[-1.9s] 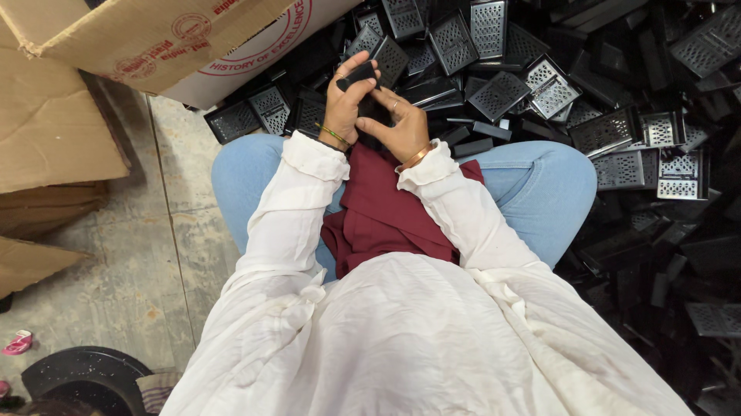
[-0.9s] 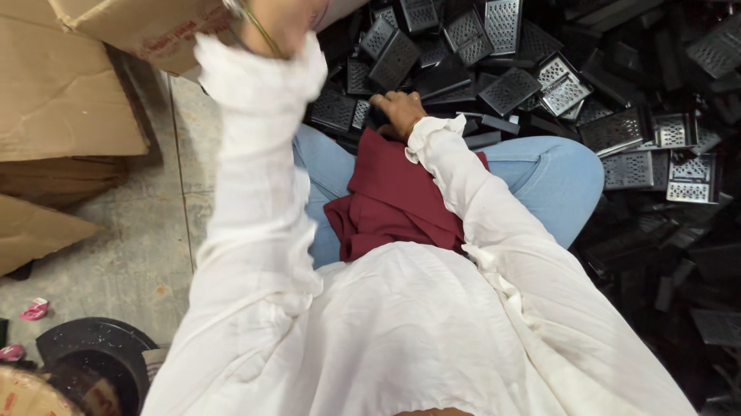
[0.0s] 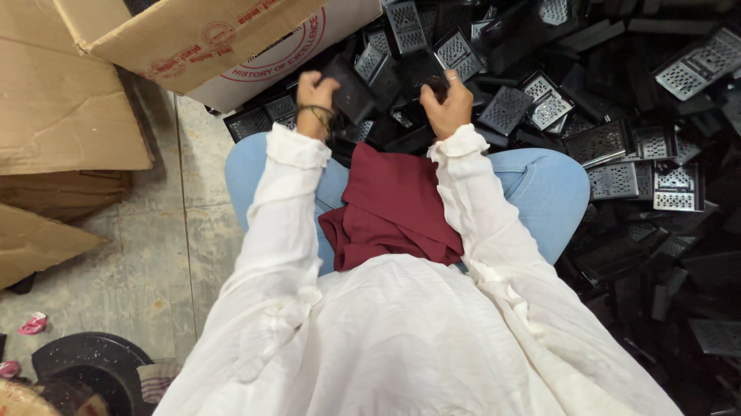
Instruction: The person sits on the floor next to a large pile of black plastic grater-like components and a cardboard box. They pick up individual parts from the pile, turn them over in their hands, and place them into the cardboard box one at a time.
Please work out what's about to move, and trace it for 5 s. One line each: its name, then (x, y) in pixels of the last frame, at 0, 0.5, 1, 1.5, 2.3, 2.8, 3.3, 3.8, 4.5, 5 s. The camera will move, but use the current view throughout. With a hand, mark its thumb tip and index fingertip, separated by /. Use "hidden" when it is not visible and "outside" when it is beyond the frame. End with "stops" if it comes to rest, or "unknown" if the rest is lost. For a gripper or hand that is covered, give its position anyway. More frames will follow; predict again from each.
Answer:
black plastic tray: (348, 91) (368, 111) (369, 113) (371, 110) hidden hidden hidden hidden hidden hidden
black perforated plastic piece: (426, 76) (390, 109) (384, 111) (383, 110) hidden hidden hidden hidden hidden hidden
black plastic tray: hidden hidden hidden hidden hidden (466, 53) (371, 91) (361, 88) (384, 100) (388, 105)
black perforated plastic piece: hidden hidden hidden hidden hidden hidden hidden (427, 69) (404, 109) (401, 124)
left hand: (341, 73)/(329, 67) (344, 78)/(373, 72) (349, 78)/(378, 77) (373, 86)/(375, 73) unknown
right hand: (420, 87)/(429, 79) (384, 127)/(392, 100) (375, 126)/(386, 101) (391, 117)/(390, 99) (460, 81)/(467, 69) (476, 47)/(480, 41) (403, 81)/(426, 54) (418, 81)/(439, 48) (398, 128)/(406, 95) (401, 124)/(408, 92)

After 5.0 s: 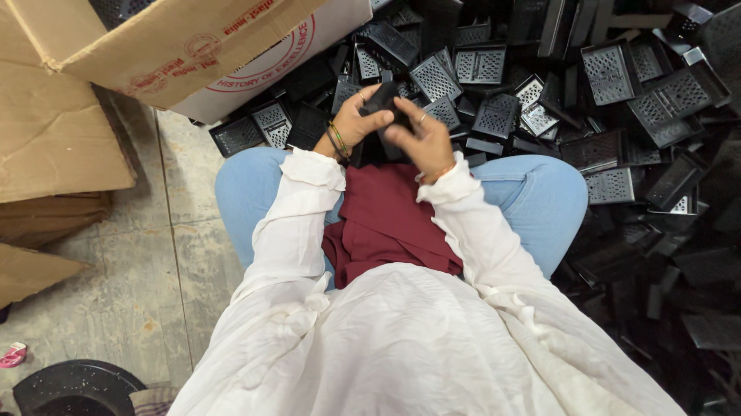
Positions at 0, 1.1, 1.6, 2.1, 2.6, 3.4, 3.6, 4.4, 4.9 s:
black plastic tray: (380, 110) (290, 19) (360, 129) (384, 132) (378, 137) (371, 168) (365, 173) (375, 162) (371, 142)
black perforated plastic piece: hidden (484, 113) (470, 114) (405, 145) (395, 136) (388, 182) (381, 186) (384, 167) hidden
left hand: (389, 116)/(390, 86) outside (363, 86)/(371, 97) (388, 106)/(400, 105) (323, 93)/(384, 77) (386, 151)/(375, 114) (368, 138)/(362, 111) (368, 129)/(369, 104) (375, 140)/(376, 128)
right hand: (394, 130)/(401, 97) (501, 88)/(512, 70) (465, 85)/(470, 83) (391, 156)/(403, 127) (392, 168)/(402, 129) (380, 216)/(382, 169) (371, 214)/(374, 167) (372, 192)/(377, 153) (399, 157)/(390, 143)

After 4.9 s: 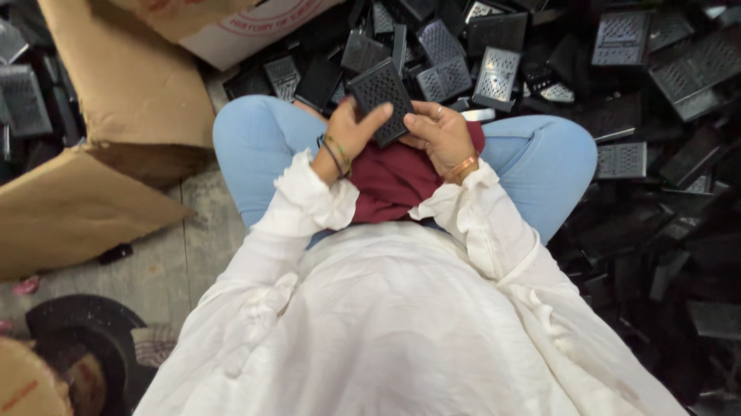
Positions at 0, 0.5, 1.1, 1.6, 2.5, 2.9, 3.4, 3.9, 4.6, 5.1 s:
black plastic tray: (399, 49) (397, 52) (345, 87) (371, 72) (364, 78) (378, 83) (391, 62) (399, 37) hidden hidden
black perforated plastic piece: hidden hidden (429, 50) (400, 71) (383, 77) (391, 92) hidden hidden hidden hidden
black plastic tray: hidden hidden hidden hidden hidden hidden hidden hidden (371, 66) (391, 65)
right hand: (409, 119)/(401, 106) (381, 63)/(408, 26) (414, 61)/(431, 39) (402, 84)/(411, 70) (374, 112)/(384, 68) (376, 112)/(386, 74) (417, 89)/(412, 77) (434, 73)/(428, 63) (417, 81)/(436, 46) (427, 97)/(446, 71)

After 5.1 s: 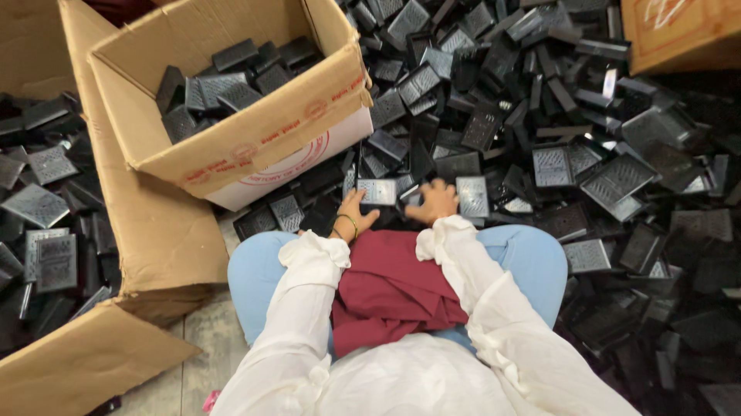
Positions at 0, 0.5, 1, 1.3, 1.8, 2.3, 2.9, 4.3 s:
black plastic tray: (375, 192) (376, 194) (354, 209) (359, 211) (356, 200) (367, 207) (370, 206) hidden
black perforated plastic piece: hidden hidden (425, 158) (417, 167) (380, 195) (376, 200) (381, 213) hidden
left hand: (383, 208)/(364, 176) (388, 207)/(362, 180) (354, 187)/(345, 178) (367, 183)/(362, 178) (324, 173)/(360, 162) (327, 182)/(364, 169) (365, 187)/(369, 177) (346, 174)/(349, 178)
right hand: (407, 212)/(420, 191) (381, 214)/(380, 208) (421, 156)/(426, 141) (418, 178)/(420, 169) (375, 217)/(381, 185) (371, 225)/(377, 193) (372, 231)/(375, 201) (375, 162)/(379, 130)

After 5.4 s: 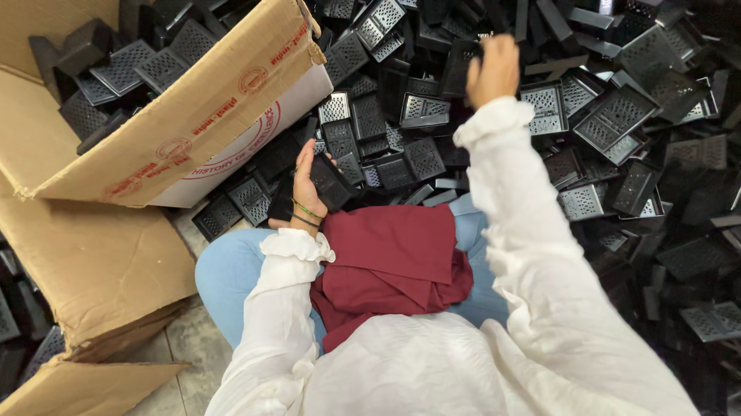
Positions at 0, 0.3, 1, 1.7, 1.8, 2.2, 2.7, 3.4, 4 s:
black perforated plastic piece: hidden hidden hidden hidden hidden hidden hidden (429, 106) (413, 101)
left hand: (307, 153)/(312, 141) (308, 153)/(319, 150) (311, 148)/(324, 151) (315, 152)/(325, 153) (314, 150)/(321, 149) (304, 147)/(308, 144) (314, 150)/(321, 151) (316, 155)/(324, 156) (322, 149)/(321, 138)
right hand: (473, 60)/(478, 42) (499, 65)/(498, 54) (387, 152)/(378, 146) (427, 109)/(437, 89) (432, 105)/(438, 87) (379, 146)/(385, 131) (428, 111)/(449, 98) (412, 134)/(414, 100) (399, 127)/(396, 105)

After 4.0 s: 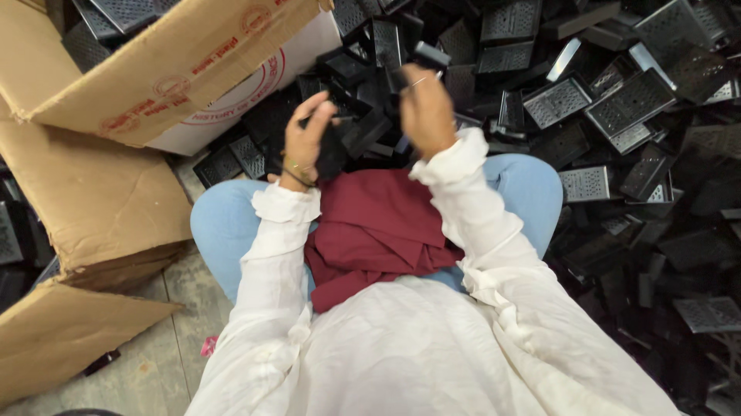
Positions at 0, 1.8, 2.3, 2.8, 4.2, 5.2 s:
black plastic tray: (328, 136) (299, 77) hidden hidden hidden hidden
black plastic tray: hidden hidden (372, 91) (312, 147) (309, 158) (327, 149)
left hand: (329, 110)/(328, 98) (318, 73)/(307, 53) (326, 129)/(317, 114) (291, 121)/(301, 111) (293, 134)/(291, 122) (283, 118)/(328, 113)
right hand: (409, 91)/(407, 66) (402, 129)/(401, 117) (392, 99)/(393, 92) (393, 131)/(395, 120) (348, 151)/(356, 139) (330, 175)/(339, 144)

